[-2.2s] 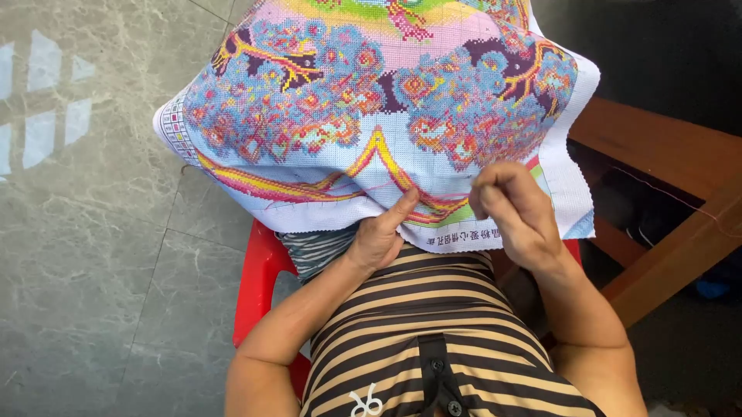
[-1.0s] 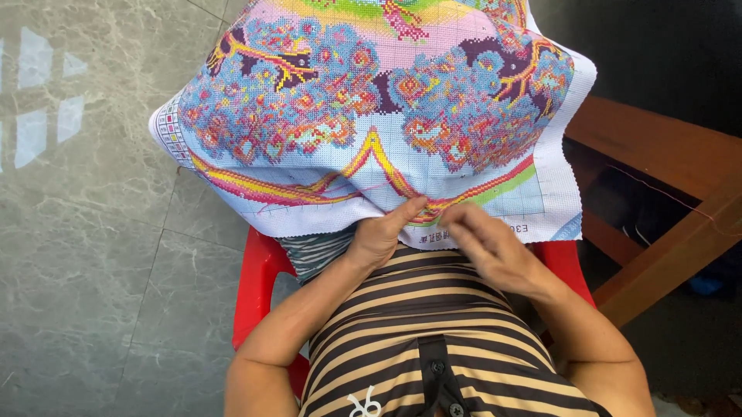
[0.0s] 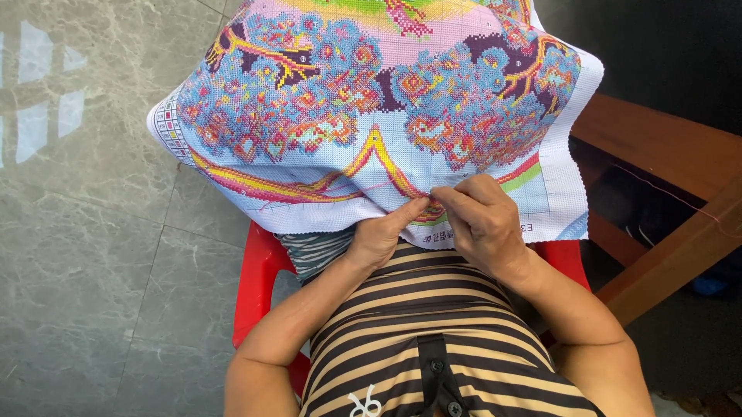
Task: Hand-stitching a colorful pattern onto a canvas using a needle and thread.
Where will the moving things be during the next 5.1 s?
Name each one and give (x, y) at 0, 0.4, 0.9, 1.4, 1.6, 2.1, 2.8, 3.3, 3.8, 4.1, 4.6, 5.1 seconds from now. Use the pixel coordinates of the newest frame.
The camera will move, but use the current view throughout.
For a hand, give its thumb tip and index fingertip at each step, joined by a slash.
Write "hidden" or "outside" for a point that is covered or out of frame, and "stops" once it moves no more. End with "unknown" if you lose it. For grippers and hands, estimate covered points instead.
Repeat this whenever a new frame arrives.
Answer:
left hand: (429, 205)/(429, 180) (428, 201)/(430, 178) (428, 206)/(427, 183) (431, 200)/(430, 176) (431, 205)/(429, 181) (433, 201)/(434, 180) (414, 186)/(429, 172) (416, 186)/(433, 173) (420, 194)/(424, 168) (423, 199)/(429, 176) stops
right hand: (447, 192)/(431, 193) (449, 197)/(433, 197) (444, 194)/(432, 194) (442, 192)/(433, 194) (443, 191)/(431, 195) (443, 194)/(431, 194) (438, 188)/(430, 189) (436, 188)/(429, 189) (431, 193)/(430, 186) stops

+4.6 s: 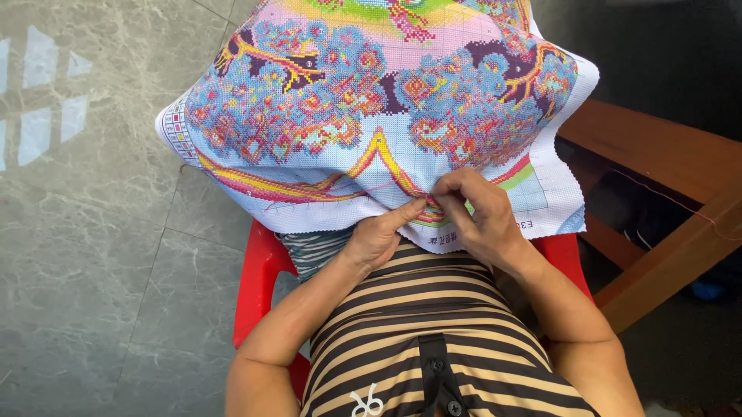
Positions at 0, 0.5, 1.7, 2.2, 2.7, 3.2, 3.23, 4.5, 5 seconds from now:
sewing needle with pink thread: (431, 195) (427, 195) (428, 193) (427, 193) (469, 176) (439, 190) (445, 185) (462, 158) (419, 190)
right hand: (438, 194)/(433, 196) (434, 197)/(431, 194) (439, 188)/(432, 191) (435, 190)/(432, 192) (476, 179)/(470, 176) (449, 191)/(440, 194) (454, 188)/(446, 190) (470, 159)/(462, 161) (431, 185)/(423, 189)

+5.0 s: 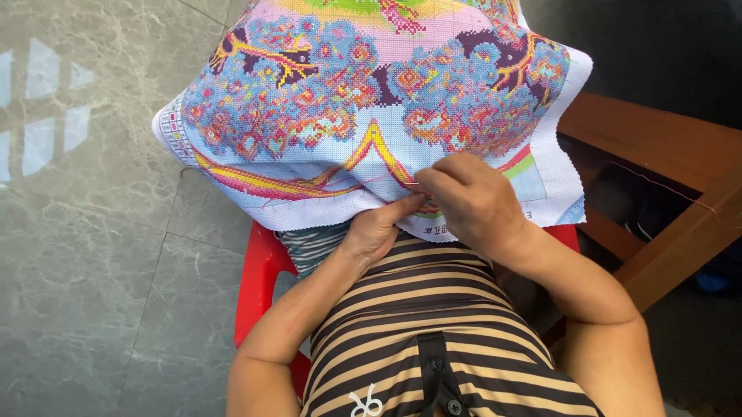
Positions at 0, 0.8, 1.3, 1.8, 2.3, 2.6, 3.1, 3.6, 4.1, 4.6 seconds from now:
sewing needle with pink thread: (415, 182) (429, 186) (435, 190) (436, 186) (429, 186) (422, 185) (411, 183) (478, 155) (423, 191) (422, 188)
left hand: (427, 194)/(430, 169) (422, 193)/(431, 176) (422, 192)/(430, 171) (422, 195)/(431, 175) (428, 196)/(432, 176) (422, 198)/(425, 182) (433, 197)/(438, 183) (427, 206)/(432, 184) (416, 189)/(418, 163) (418, 191)/(418, 164)
right hand: (427, 177)/(420, 181) (435, 188)/(435, 182) (443, 191)/(441, 199) (441, 189)/(437, 177) (436, 194)/(429, 183) (413, 185)/(409, 184) (418, 174)/(417, 175) (494, 130)/(495, 142) (437, 191)/(428, 190) (440, 190)/(428, 187)

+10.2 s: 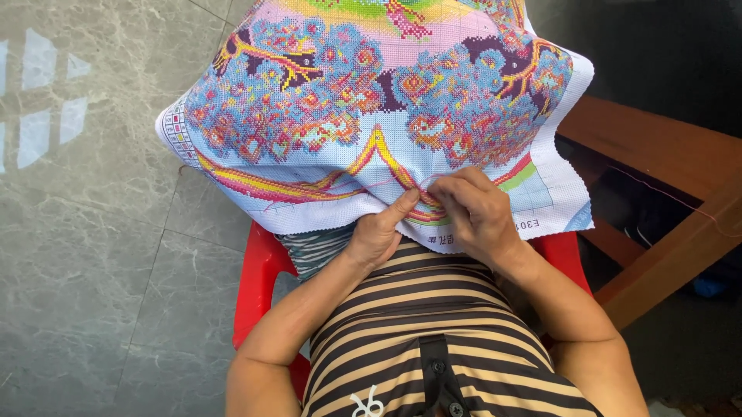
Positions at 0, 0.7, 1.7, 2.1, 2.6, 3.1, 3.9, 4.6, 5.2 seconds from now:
sewing needle with pink thread: (424, 191) (420, 190) (413, 246) (419, 237) (401, 261) (433, 202) (427, 194) stops
left hand: (419, 189)/(423, 167) (417, 189)/(424, 166) (422, 201)/(434, 195) (419, 190)/(426, 171) (421, 190)/(420, 172) (422, 192)/(421, 171) (420, 194)/(424, 182) (414, 188)/(420, 164) (414, 187)/(428, 169)
right hand: (439, 188)/(430, 191) (430, 187)/(428, 188) (424, 262)/(412, 260) (426, 241)/(415, 237) (403, 261)/(398, 266) (443, 206)/(435, 201) (440, 191)/(431, 196) (431, 190)/(427, 193) (431, 191)/(426, 196)

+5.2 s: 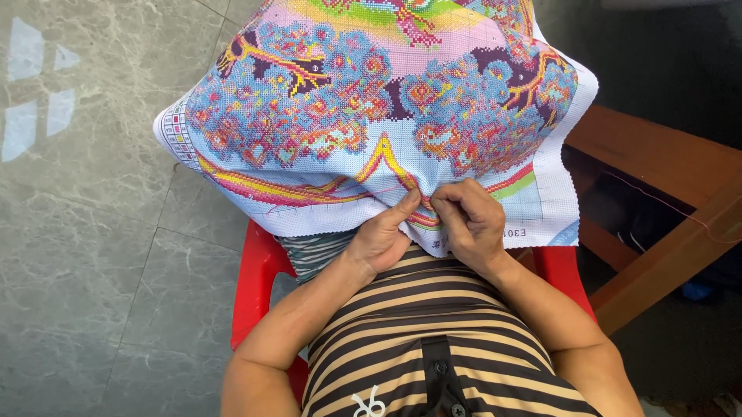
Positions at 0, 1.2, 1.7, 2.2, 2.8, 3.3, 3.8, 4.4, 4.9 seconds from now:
sewing needle with pink thread: (428, 199) (419, 195) (452, 135) (466, 193) (433, 201) (433, 199) (431, 196) stops
left hand: (418, 192)/(431, 174) (432, 203)/(439, 188) (426, 207)/(437, 196) (411, 204)/(417, 187) (421, 198)/(424, 171) (418, 196)/(424, 171) (418, 195)/(423, 170) (421, 199)/(424, 178) (420, 198)/(423, 171)
right hand: (436, 197)/(431, 202) (426, 188)/(420, 194) (455, 141)/(447, 148) (478, 187)/(467, 186) (445, 201)/(439, 200) (441, 199)/(437, 199) (442, 195)/(434, 198) (436, 194)/(430, 196) (431, 195)/(429, 197)

